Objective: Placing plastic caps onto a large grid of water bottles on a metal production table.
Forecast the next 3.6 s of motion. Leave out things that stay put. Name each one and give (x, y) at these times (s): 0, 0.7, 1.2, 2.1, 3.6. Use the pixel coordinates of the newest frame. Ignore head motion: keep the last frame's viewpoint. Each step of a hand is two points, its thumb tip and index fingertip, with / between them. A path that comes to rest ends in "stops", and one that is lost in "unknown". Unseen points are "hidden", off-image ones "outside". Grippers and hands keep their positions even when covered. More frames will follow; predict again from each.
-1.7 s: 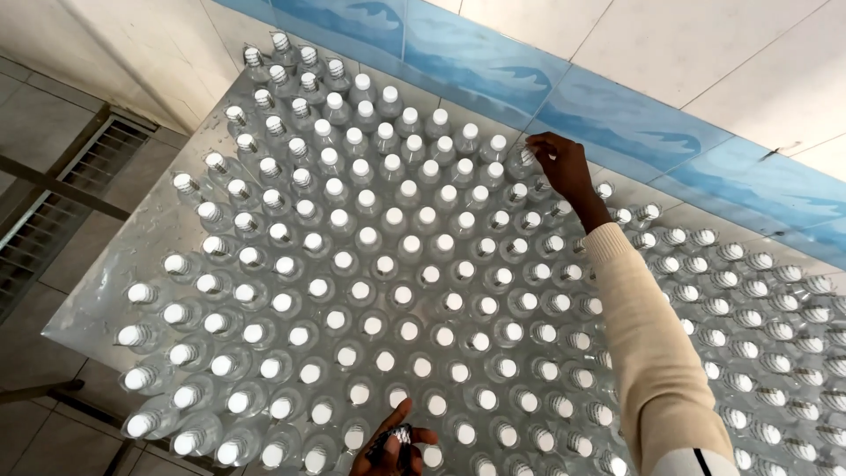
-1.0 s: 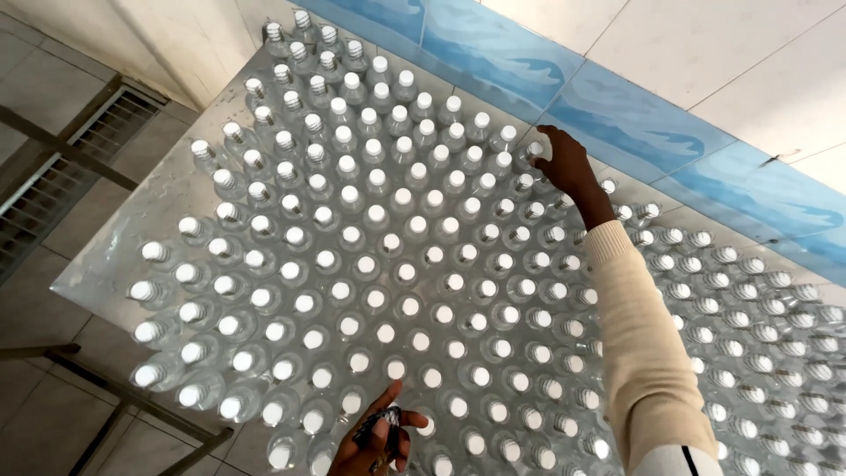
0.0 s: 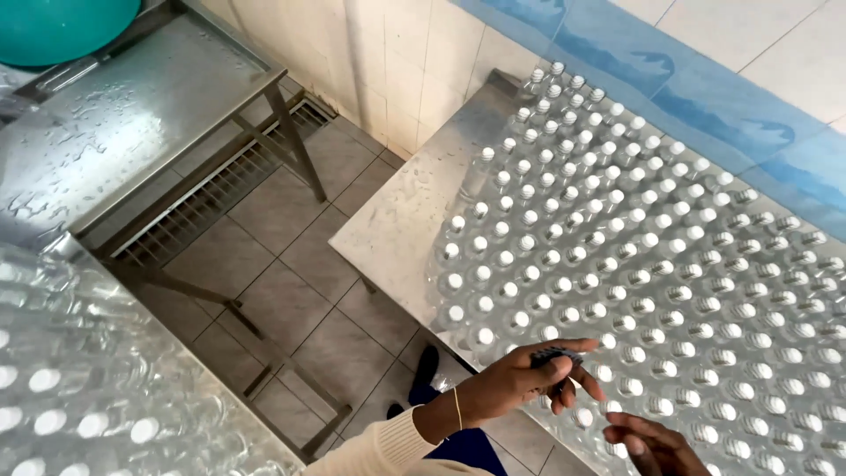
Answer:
bundle of dark printed plastic cap seals: (555, 360) (440, 231) (302, 107) (375, 16) (512, 13)
left hand: (567, 365)/(597, 346) (444, 220)/(480, 233) (310, 96)/(341, 127) (378, 4)/(395, 34) (518, 3)/(515, 44)
right hand: (631, 441)/(619, 416) (443, 241)/(452, 226) (304, 68)/(313, 67) (429, 182)/(450, 213) outside

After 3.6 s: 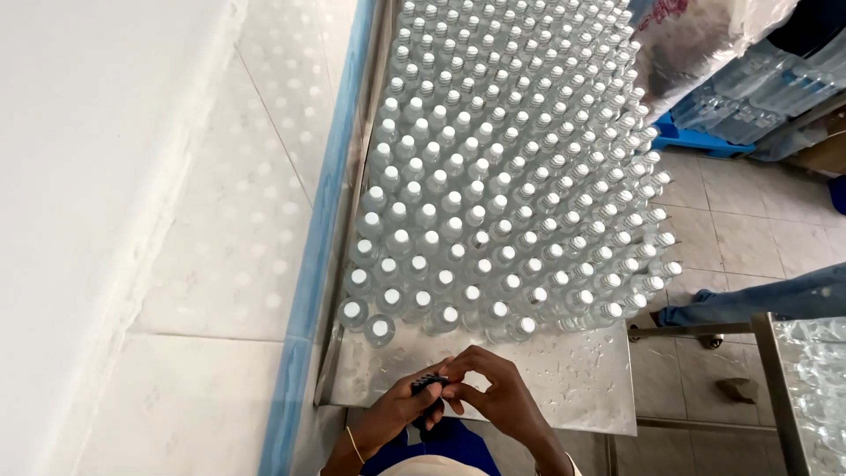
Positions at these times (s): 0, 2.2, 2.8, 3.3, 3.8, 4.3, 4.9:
bundle of dark printed plastic cap seals: (428, 387) hidden (411, 260) (390, 291) (389, 291) (391, 291) (396, 285)
clear printed plastic cap seal: hidden hidden (420, 203) (457, 96) (462, 103) (462, 107) (464, 111)
right hand: (444, 388)/(444, 375) (477, 134)/(476, 123) (419, 212)/(410, 205) (461, 90)/(456, 85) (463, 104)/(463, 95) (465, 107)/(462, 104) (463, 118)/(462, 101)

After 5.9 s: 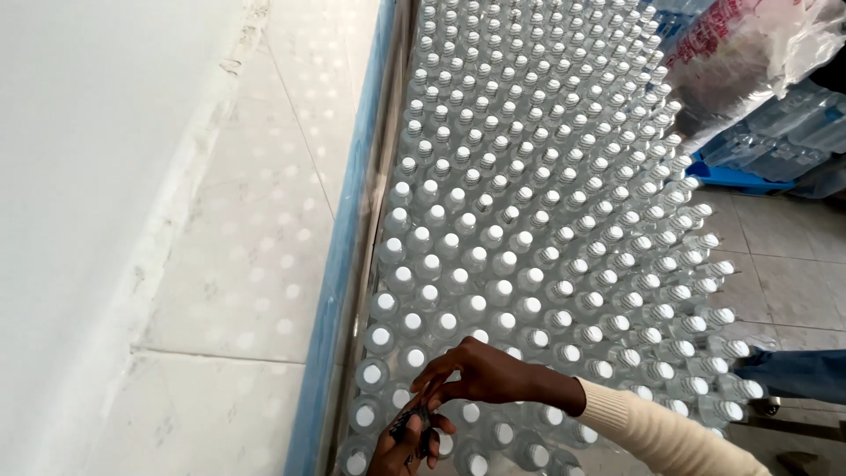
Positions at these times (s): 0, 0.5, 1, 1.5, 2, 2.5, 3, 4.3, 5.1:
bundle of dark printed plastic cap seals: (411, 423) (404, 424) (408, 425) (411, 426) (411, 426) (410, 421) (411, 420) (374, 453) (378, 463)
clear printed plastic cap seal: (420, 397) (448, 184) (453, 182) (457, 194) stops
clear printed plastic cap seal: hidden hidden hidden hidden hidden hidden (417, 389) (429, 187) (427, 189)
left hand: (416, 411)/(434, 389) (404, 412)/(416, 389) (407, 412)/(418, 389) (411, 414)/(423, 392) (414, 415)/(425, 393) (411, 411)/(421, 384) (409, 409)/(429, 389) (373, 442)/(384, 413) (378, 450)/(390, 418)
right hand: (430, 394)/(413, 383) (451, 180)/(443, 173) (456, 180)/(449, 171) (453, 197)/(453, 190) (455, 202)/(450, 189) (427, 288)/(420, 273) (423, 379)/(411, 371) (429, 198)/(421, 175) (426, 200)/(420, 184)

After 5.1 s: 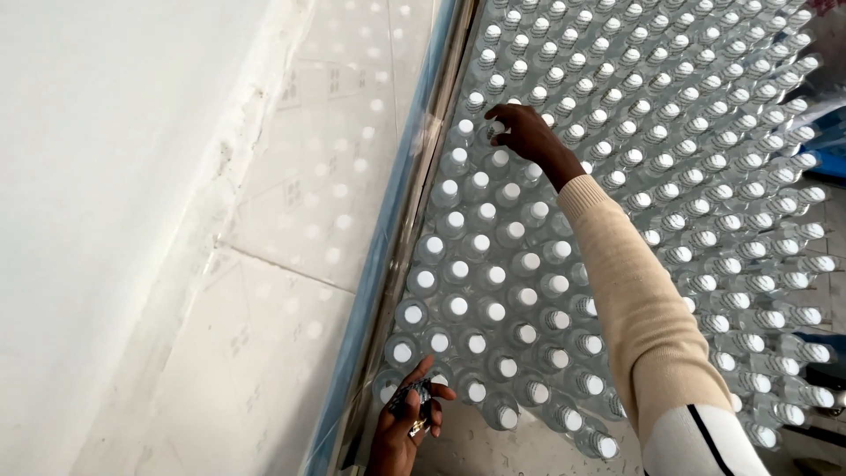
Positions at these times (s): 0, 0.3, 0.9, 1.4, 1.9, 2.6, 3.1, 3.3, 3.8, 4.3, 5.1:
bundle of dark printed plastic cap seals: (412, 399) (416, 399) (435, 392) (411, 381) (396, 402) (392, 402) (389, 402) (394, 402) (465, 405) (486, 411) (450, 406)
clear printed plastic cap seal: hidden hidden hidden (434, 242) (463, 123) (467, 128) stops
clear printed plastic cap seal: hidden hidden hidden hidden hidden hidden hidden hidden hidden (542, 415) (610, 199)
left hand: (415, 388)/(427, 360) (418, 390)/(429, 362) (439, 378)/(458, 370) (411, 371)/(423, 338) (394, 388)/(407, 363) (391, 390)/(404, 363) (387, 390)/(401, 364) (393, 389)/(408, 362) (472, 392)/(485, 369) (498, 403)/(512, 381) (457, 397)/(468, 375)
right hand: (491, 143)/(487, 124) (494, 145)/(483, 125) (449, 384)/(429, 375) (438, 240)/(429, 232) (466, 115)/(458, 105) (457, 138)/(459, 109) (498, 107)/(465, 85) (490, 110)/(464, 89) (487, 411)/(469, 389) (526, 394)/(513, 378) (598, 198)/(598, 190)

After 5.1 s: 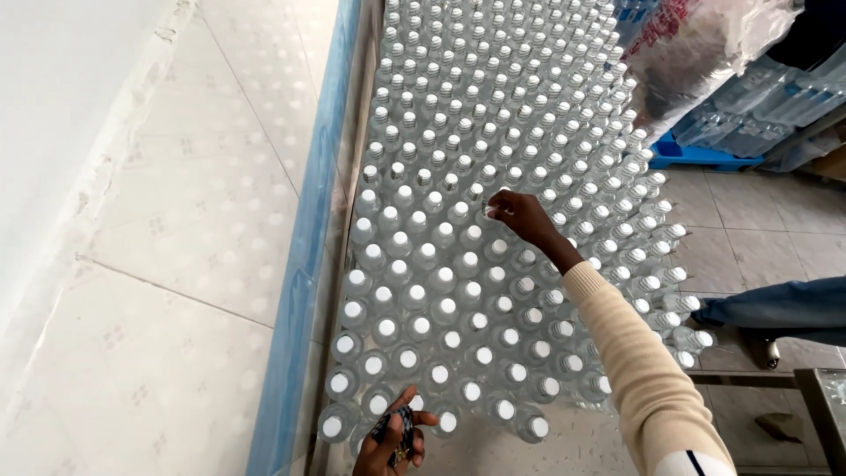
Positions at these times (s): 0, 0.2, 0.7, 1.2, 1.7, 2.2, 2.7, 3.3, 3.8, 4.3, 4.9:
bundle of dark printed plastic cap seals: (394, 426) (395, 426) (398, 426) (420, 414) (426, 412) (401, 410) (388, 418) (391, 414) (393, 413) (404, 399) (399, 398)
clear printed plastic cap seal: hidden hidden hidden hidden (434, 392) (442, 243) (453, 201) (464, 209) (461, 212) stops
left hand: (395, 413)/(409, 394) (395, 414)/(409, 394) (399, 415)/(411, 392) (422, 404)/(433, 378) (433, 399)/(452, 381) (403, 398)/(415, 371) (388, 404)/(399, 381) (392, 399)/(403, 377) (396, 399)/(408, 378) (405, 385)/(421, 375) (400, 384)/(422, 364)
right hand: (489, 212)/(488, 206) (486, 214)/(492, 211) (485, 219)/(480, 207) (445, 369)/(432, 347) (440, 396)/(431, 387) (444, 247)/(439, 236) (461, 195)/(448, 190) (460, 214)/(457, 197) (460, 219)/(453, 201) (418, 390)/(397, 372) (410, 353)/(400, 343)

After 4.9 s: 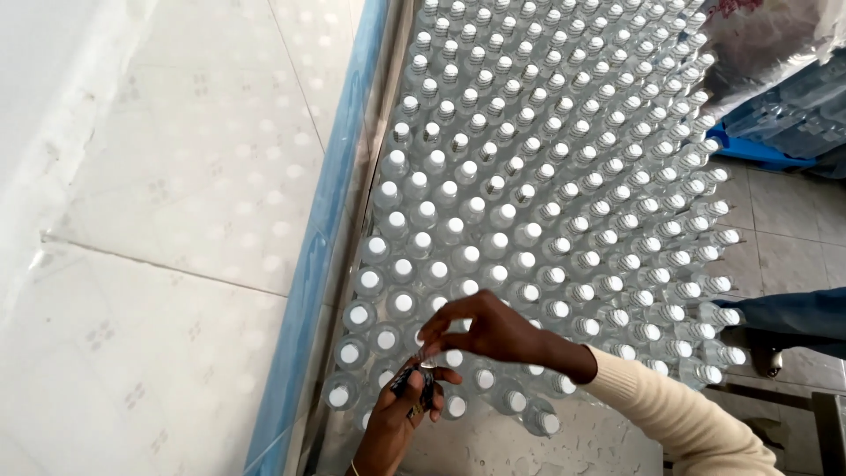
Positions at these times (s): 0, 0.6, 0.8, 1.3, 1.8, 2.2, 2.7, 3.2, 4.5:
bundle of dark printed plastic cap seals: (412, 383) (378, 397) (378, 394) (381, 394) (398, 381) (417, 390) (404, 386) (383, 397) (386, 392)
clear printed plastic cap seal: (424, 353) (466, 163) (464, 157) (468, 170) (465, 171) (465, 171) (465, 171) hidden hidden
clear printed plastic cap seal: hidden hidden hidden hidden hidden hidden (419, 359) (439, 180) hidden
left hand: (416, 371)/(439, 350) (377, 384)/(393, 361) (378, 382)/(393, 358) (382, 379)/(397, 358) (399, 369)/(411, 347) (425, 378)/(446, 365) (408, 373)/(432, 355) (385, 384)/(402, 359) (385, 378)/(401, 353)
right hand: (432, 343)/(422, 330) (465, 159)/(460, 155) (467, 152)/(465, 149) (465, 176)/(473, 172) (433, 307)/(424, 286) (433, 381)/(425, 365) (425, 342)/(417, 336) (443, 173)/(438, 166) (434, 233)/(424, 207)

